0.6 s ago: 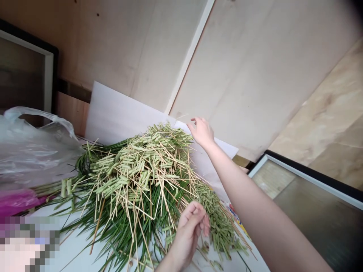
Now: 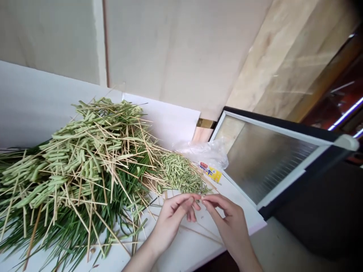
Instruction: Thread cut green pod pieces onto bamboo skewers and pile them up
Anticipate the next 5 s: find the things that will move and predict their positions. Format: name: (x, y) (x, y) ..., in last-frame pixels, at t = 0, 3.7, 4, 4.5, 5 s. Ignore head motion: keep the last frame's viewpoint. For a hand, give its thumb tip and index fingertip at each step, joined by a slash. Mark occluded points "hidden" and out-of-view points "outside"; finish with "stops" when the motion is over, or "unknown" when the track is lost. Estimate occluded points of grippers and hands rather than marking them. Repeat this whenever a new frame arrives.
bamboo skewer: hidden (229, 205) (230, 186) (221, 205) (232, 215)
left hand: (194, 198)/(202, 200) (190, 210)/(184, 228) (192, 214)/(188, 226) (187, 195)/(186, 194) (190, 190)/(190, 194)
right hand: (204, 202)/(200, 203) (230, 236)/(224, 237) (224, 212)/(218, 220) (219, 224)/(212, 239) (230, 255)/(221, 270)

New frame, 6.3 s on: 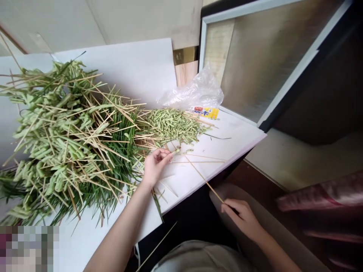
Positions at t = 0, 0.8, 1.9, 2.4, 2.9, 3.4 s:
bamboo skewer: (205, 181) (193, 175) (192, 182) (193, 183) (192, 183) (195, 182)
cut green pod piece: (175, 152) (166, 151) (170, 153) (171, 154) (172, 155) (182, 163)
left hand: (174, 156)/(171, 155) (168, 154)/(167, 153) (171, 157)/(171, 154) (171, 157)/(170, 154) (172, 157)/(170, 157) (182, 163)/(182, 164)
right hand: (222, 206)/(225, 217) (207, 199)/(205, 210) (209, 203)/(209, 217) stops

